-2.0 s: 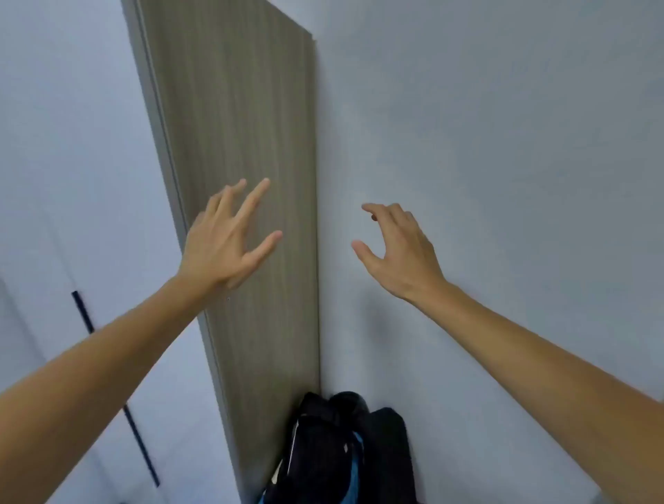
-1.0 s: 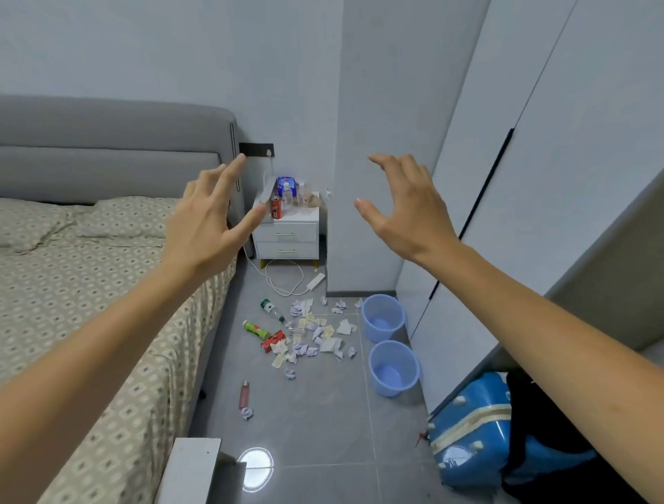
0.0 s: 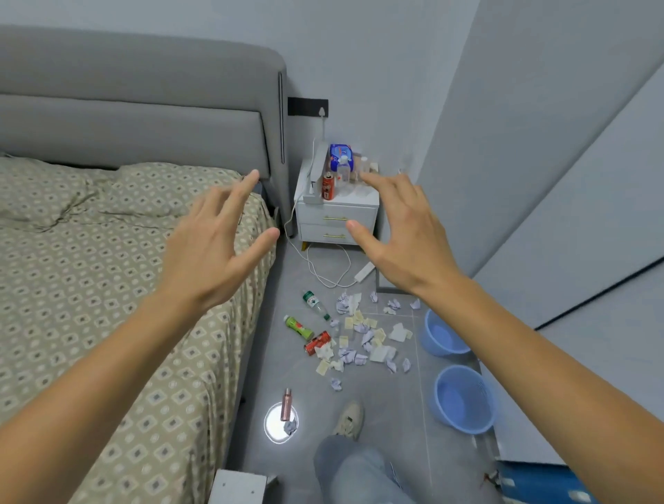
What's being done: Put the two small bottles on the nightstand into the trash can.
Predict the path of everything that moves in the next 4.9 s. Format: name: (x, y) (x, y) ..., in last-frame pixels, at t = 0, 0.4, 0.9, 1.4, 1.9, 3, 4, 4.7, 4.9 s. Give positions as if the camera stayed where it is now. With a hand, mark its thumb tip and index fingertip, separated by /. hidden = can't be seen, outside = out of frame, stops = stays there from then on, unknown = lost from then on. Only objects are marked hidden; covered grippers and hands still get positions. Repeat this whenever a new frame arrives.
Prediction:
small clear bottle with white cap: (343, 170) (343, 170) (343, 170) (343, 170) (343, 170) (343, 170) (359, 162) (437, 238) (455, 269)
small clear bottle with white cap: (363, 168) (363, 168) (363, 168) (363, 168) (363, 168) (363, 168) (371, 174) (447, 268) (468, 291)
left hand: (270, 225)/(251, 169) (292, 132)/(280, 94) (324, 72)/(331, 48) (345, 71)/(361, 52) (314, 44)/(323, 22) (346, 134)/(351, 129) (358, 156)/(361, 152) (439, 229)/(440, 227) (458, 263)/(460, 261)
right hand: (355, 219)/(366, 175) (359, 135)/(371, 102) (372, 104)/(396, 88) (360, 98)/(389, 89) (348, 70)/(370, 57) (360, 141)/(369, 135) (371, 168)/(378, 167) (447, 258)/(454, 263) (469, 286)/(476, 289)

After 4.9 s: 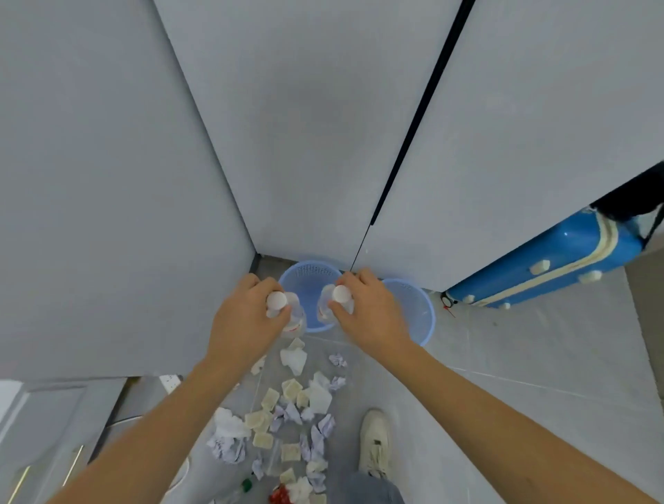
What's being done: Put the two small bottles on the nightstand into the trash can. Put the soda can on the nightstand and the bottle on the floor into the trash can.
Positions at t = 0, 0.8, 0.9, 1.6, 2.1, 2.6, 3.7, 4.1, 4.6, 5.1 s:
small clear bottle with white cap: (286, 311) (307, 309) (307, 312) stops
red soda can: outside outside outside outside outside outside (280, 410) (332, 314) (319, 280) (328, 298)
clear bottle with green cap: (237, 493) (237, 493) (237, 493) (237, 493) (237, 493) (237, 493) (234, 497) (264, 348) (293, 292) (314, 289)
left hand: (284, 307)/(280, 302) (306, 308)/(302, 302) (305, 313)/(301, 302) outside/(56, 479) outside outside outside/(223, 500) (288, 352)/(266, 338) (303, 297)/(288, 285) (275, 372)/(264, 364)
right hand: (333, 303)/(341, 292) (327, 303)/(329, 297) (327, 307)/(328, 299) outside/(91, 502) outside outside (268, 428)/(265, 407) (322, 324)/(330, 301) (316, 291)/(319, 273) (311, 351)/(311, 337)

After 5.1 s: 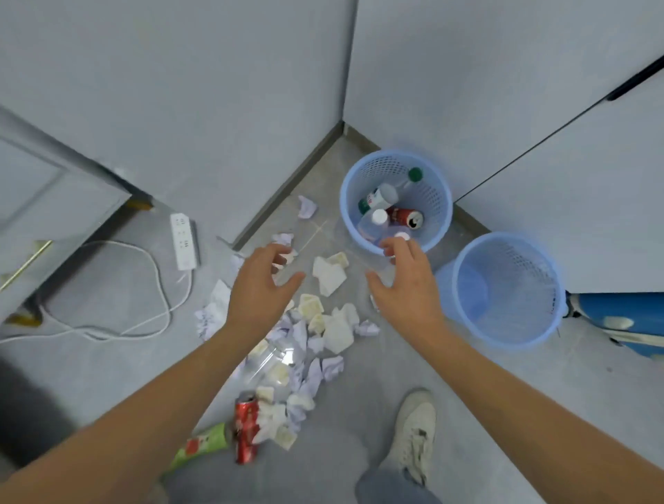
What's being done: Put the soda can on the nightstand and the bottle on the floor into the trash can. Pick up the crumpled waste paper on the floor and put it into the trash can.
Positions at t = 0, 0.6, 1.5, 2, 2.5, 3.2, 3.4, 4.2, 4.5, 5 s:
bottle with lime green label: (200, 446) (200, 446) (218, 424) (325, 272) (363, 191) (379, 195) stops
red soda can: (246, 428) (246, 428) (267, 458) (436, 338) (426, 198) (401, 210) stops
crumpled white tissue: (339, 328) (339, 328) (339, 328) (339, 328) (339, 328) (339, 328) (339, 328) (339, 328) (341, 319) (347, 344)
left hand: (303, 274)/(292, 255) (168, 487)/(169, 463) (226, 456)/(214, 418) (352, 290)/(310, 248) (392, 203)/(372, 181) (344, 328)/(324, 300) (310, 398)/(287, 368) (365, 380)/(351, 366) (363, 343)/(344, 325) (350, 361)/(351, 353)
right hand: (370, 273)/(381, 252) (211, 487)/(226, 460) (250, 453)/(275, 419) (443, 345)/(499, 332) (432, 206)/(457, 191) (454, 365)/(455, 337) (436, 424)/(429, 394) (389, 335)/(375, 316) (366, 333)/(361, 305) (378, 345)/(375, 334)

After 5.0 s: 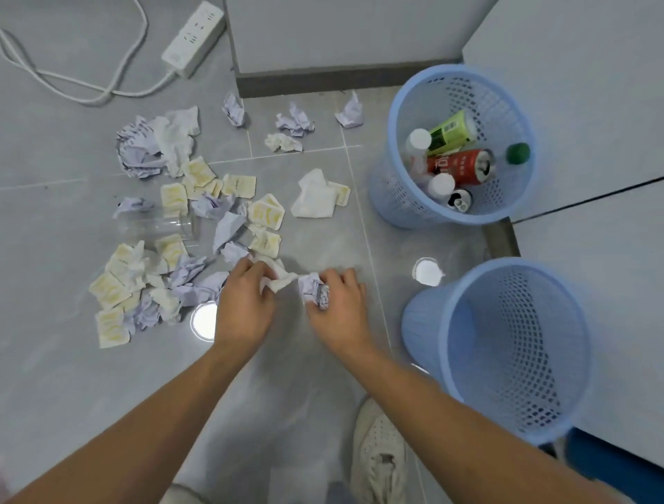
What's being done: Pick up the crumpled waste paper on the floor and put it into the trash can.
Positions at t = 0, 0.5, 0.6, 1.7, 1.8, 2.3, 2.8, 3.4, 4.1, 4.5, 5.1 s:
crumpled white tissue: (276, 275) (550, 336) (545, 326) hidden hidden hidden hidden hidden hidden hidden (494, 400)
crumpled lavender paper wad: (313, 290) (581, 369) (567, 368) hidden hidden hidden hidden hidden hidden hidden (512, 368)
crumpled lavender paper: (227, 229) (227, 229) (227, 229) (245, 225) (241, 222) (360, 244) (502, 364) hidden hidden hidden hidden
folded white tissue: (315, 195) (315, 195) (315, 195) (306, 206) (307, 214) (429, 235) (530, 365) hidden hidden hidden hidden
crumpled printed paper and tissue: (157, 143) (157, 143) (157, 143) (157, 143) (157, 143) (157, 143) (157, 143) (157, 143) (177, 149) (204, 165) (511, 284)
crumpled white and lavender paper: (289, 130) (289, 130) (289, 130) (289, 130) (289, 130) (289, 130) (289, 130) (289, 130) (272, 151) (275, 177) (557, 340)
left hand: (263, 292)/(272, 284) (553, 374)/(559, 340) (552, 378)/(556, 320) (246, 236)/(237, 204) (242, 239)/(234, 218) (367, 258)/(376, 224) (504, 382)/(525, 322) (248, 187)/(237, 164) (198, 172)/(182, 156) (199, 186)/(196, 176) (498, 307)/(520, 303)
right hand: (311, 302)/(317, 287) (559, 374)/(588, 358) (537, 371)/(568, 344) (314, 213)/(305, 192) (317, 218)/(309, 208) (426, 241)/(430, 240) (516, 377)/(523, 345) (288, 184)/(284, 154) (274, 160)/(264, 147) (272, 186)/(267, 172) (550, 324)/(557, 318)

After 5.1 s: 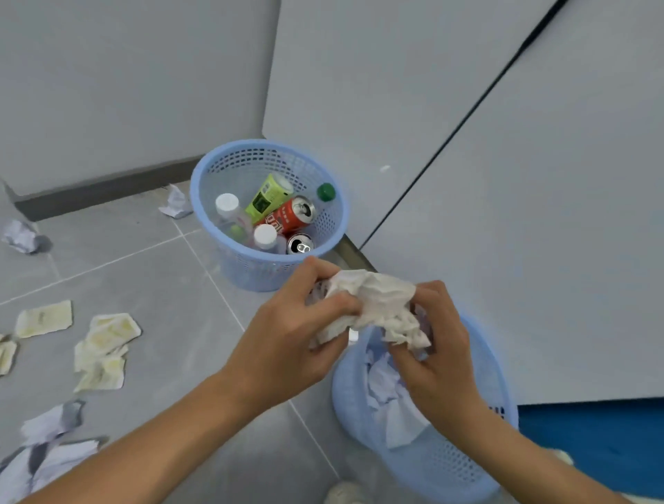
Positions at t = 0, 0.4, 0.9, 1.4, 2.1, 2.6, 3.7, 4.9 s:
crumpled printed paper and tissue: (358, 298) (424, 354) (348, 354) (348, 354) (348, 354) (348, 354) (348, 354) hidden
crumpled white and lavender paper: (408, 330) (429, 378) hidden hidden hidden hidden hidden hidden
crumpled paper with yellow scrap: (21, 236) (21, 236) (21, 236) (21, 236) (44, 240) (49, 308) (295, 325) hidden
wad of yellow-stained paper scraps: (106, 350) (106, 350) (106, 350) (106, 350) (106, 350) (102, 358) (339, 267) hidden
left hand: (344, 324)/(357, 311) (424, 390)/(450, 353) (354, 389)/(351, 349) (28, 277)/(25, 264) (54, 258)/(60, 222) (55, 289)/(50, 284) (284, 328)/(293, 328) outside
right hand: (390, 319)/(393, 310) (406, 393)/(411, 345) (363, 374)/(355, 323) (90, 259)/(80, 238) (143, 246)/(145, 226) (105, 384)/(80, 340) (321, 278)/(341, 278) outside

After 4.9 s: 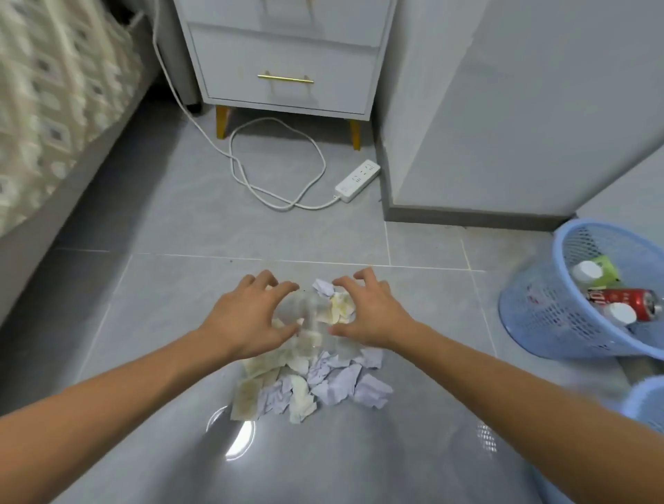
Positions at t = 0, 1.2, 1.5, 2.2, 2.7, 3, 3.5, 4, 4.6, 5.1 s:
white and yellow tissue scraps: (272, 351) (271, 362) (480, 349) outside hidden hidden hidden hidden hidden hidden
yellow and lavender paper scraps: (337, 306) (377, 332) (513, 343) outside hidden hidden hidden hidden hidden hidden
left hand: (302, 323)/(300, 284) (273, 365)/(275, 362) (468, 345)/(477, 341) outside outside outside outside outside outside outside
right hand: (325, 330)/(333, 285) (375, 338)/(375, 332) (498, 352)/(508, 345) outside outside outside outside outside outside outside

